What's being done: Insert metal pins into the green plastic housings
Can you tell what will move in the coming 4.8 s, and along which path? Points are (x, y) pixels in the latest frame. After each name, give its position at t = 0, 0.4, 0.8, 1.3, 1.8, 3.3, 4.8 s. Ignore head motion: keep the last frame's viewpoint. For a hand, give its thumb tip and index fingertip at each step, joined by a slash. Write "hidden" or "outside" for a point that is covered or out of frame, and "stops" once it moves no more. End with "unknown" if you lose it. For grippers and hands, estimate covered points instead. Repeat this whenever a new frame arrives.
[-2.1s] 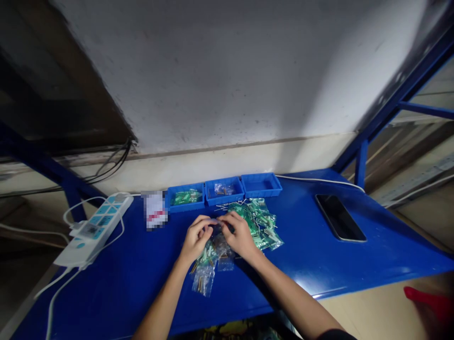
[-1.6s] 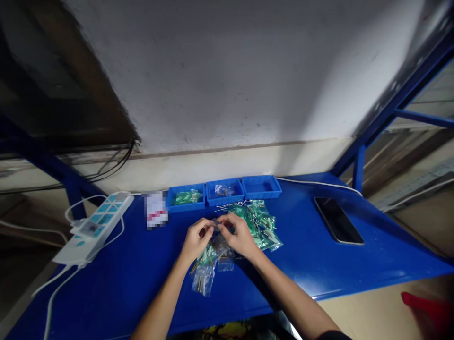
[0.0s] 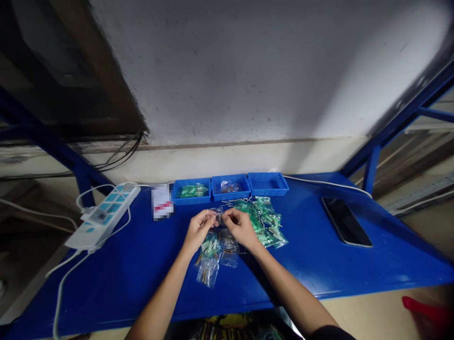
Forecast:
right hand: (223, 215)/(223, 220) (223, 216)/(222, 220) (228, 225)/(219, 210) (225, 224)/(219, 210) (233, 217)/(223, 207) (230, 219)/(221, 218) (228, 222)/(218, 217)

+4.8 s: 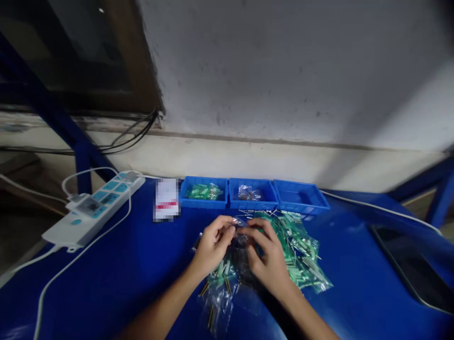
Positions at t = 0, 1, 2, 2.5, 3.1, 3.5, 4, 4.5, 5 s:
small clear bag of metal pins: (239, 228) (243, 233) (244, 238) (247, 239) (243, 234) (280, 208) hidden hidden hidden
left hand: (234, 231)/(236, 227) (236, 235)/(239, 234) (233, 234)/(238, 234) (243, 245)/(247, 238) (236, 235)/(238, 231) (238, 240)/(240, 229) (238, 244)/(243, 239) (232, 234)/(236, 230) (233, 228)/(234, 230)
right hand: (249, 243)/(237, 234) (248, 240)/(243, 236) (254, 230)/(243, 230) (250, 232)/(244, 233) (249, 239)/(246, 233) (293, 220)/(290, 216) (252, 225)/(248, 218) (244, 235)/(240, 231) (249, 238)/(233, 226)

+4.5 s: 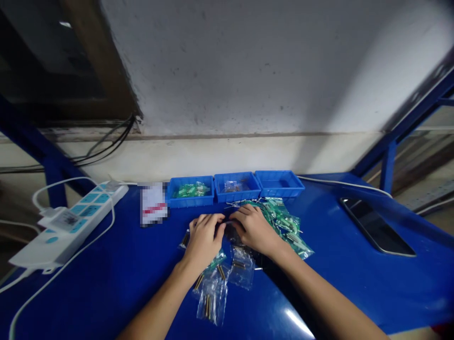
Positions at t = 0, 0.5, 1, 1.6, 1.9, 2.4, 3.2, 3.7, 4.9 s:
small clear bag of metal pins: (226, 225) (226, 220) (225, 218) (226, 219) (226, 216) (230, 212) (225, 213) (224, 217) (262, 185)
left hand: (223, 223)/(226, 219) (221, 214)/(224, 218) (222, 215)/(224, 214) (221, 220)/(226, 217) (220, 210)/(225, 220) (223, 222)/(227, 221) (219, 216)/(222, 215) (213, 211)/(224, 219) unknown
right hand: (234, 222)/(230, 220) (237, 222)/(221, 213) (230, 218)/(227, 223) (232, 218)/(229, 223) (239, 218)/(229, 214) (235, 210)/(232, 219) (238, 217)/(229, 219) (238, 220)/(230, 221) (266, 193)/(265, 194)

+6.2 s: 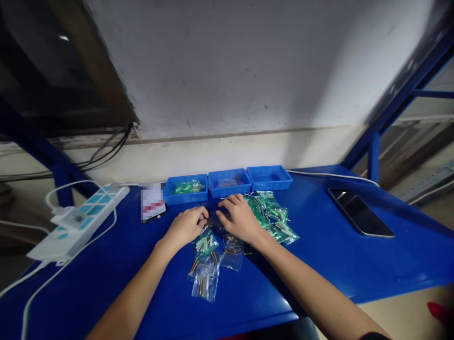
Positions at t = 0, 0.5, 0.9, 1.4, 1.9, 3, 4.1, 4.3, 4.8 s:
small clear bag of metal pins: (211, 220) (207, 218) (210, 211) (211, 209) (213, 210) (216, 206) (262, 168) hidden hidden
left hand: (202, 221)/(207, 217) (204, 220)/(203, 214) (203, 211)/(203, 210) (202, 211)/(208, 211) (204, 212)/(207, 212) (214, 220)/(220, 213) (210, 218)/(208, 207) (210, 221)/(209, 215) (205, 212)/(208, 215)
right hand: (218, 212)/(218, 208) (215, 215)/(214, 214) (217, 204)/(217, 218) (218, 209)/(216, 211) (219, 204)/(218, 215) (220, 205)/(216, 211) (262, 179)/(261, 171) (240, 191)/(243, 176) (215, 206)/(212, 216)

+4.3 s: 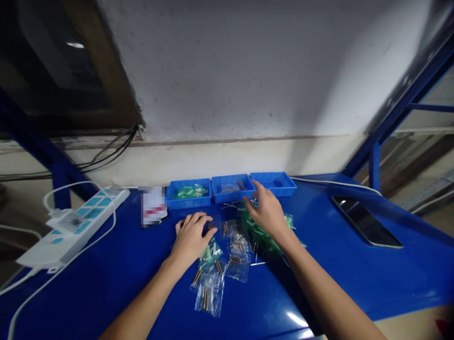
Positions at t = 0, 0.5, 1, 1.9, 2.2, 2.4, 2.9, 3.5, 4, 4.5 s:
small clear bag of metal pins: hidden (214, 227) (225, 211) (220, 218) (215, 216) (220, 214) (219, 216) (216, 219) (213, 220) (237, 191)
left hand: (214, 227)/(212, 221) (210, 217)/(212, 220) (215, 221)/(220, 218) (212, 221)/(216, 219) (206, 216)/(207, 208) (205, 213)/(213, 218) (212, 223)/(217, 220) (211, 216)/(216, 215) (204, 219)/(216, 213) (185, 242)/(188, 236)
right hand: (246, 197)/(248, 181) (221, 212)/(217, 221) (230, 209)/(230, 197) (224, 210)/(222, 219) (225, 210)/(222, 212) (229, 212)/(222, 211) (227, 209)/(220, 222) (226, 223)/(212, 216) (224, 213)/(222, 216) (240, 198)/(242, 183)

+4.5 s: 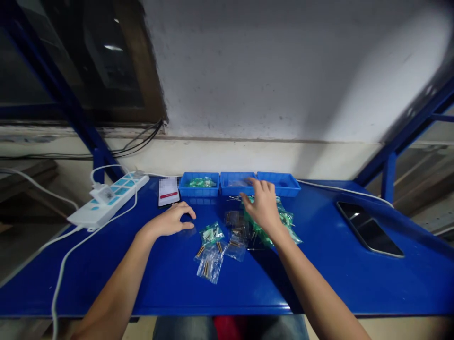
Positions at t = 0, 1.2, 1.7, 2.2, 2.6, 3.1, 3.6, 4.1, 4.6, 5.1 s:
small clear bag of metal pins: hidden (214, 201) (218, 204) (216, 203) (217, 205) (217, 206) (218, 209) (216, 206) (215, 214) (218, 203)
left hand: (193, 223)/(195, 219) (209, 201)/(209, 203) (218, 208)/(218, 211) (217, 209)/(217, 212) (219, 211)/(218, 214) (220, 214)/(221, 217) (220, 216)/(218, 220) (219, 212)/(214, 217) (215, 206)/(215, 209) (212, 208)/(216, 209)
right hand: (243, 190)/(247, 177) (220, 207)/(221, 200) (225, 204)/(224, 211) (222, 210)/(219, 210) (224, 215)/(220, 219) (223, 211)/(221, 215) (221, 215)/(219, 217) (222, 209)/(220, 215) (227, 212)/(217, 210) (222, 205)/(222, 211)

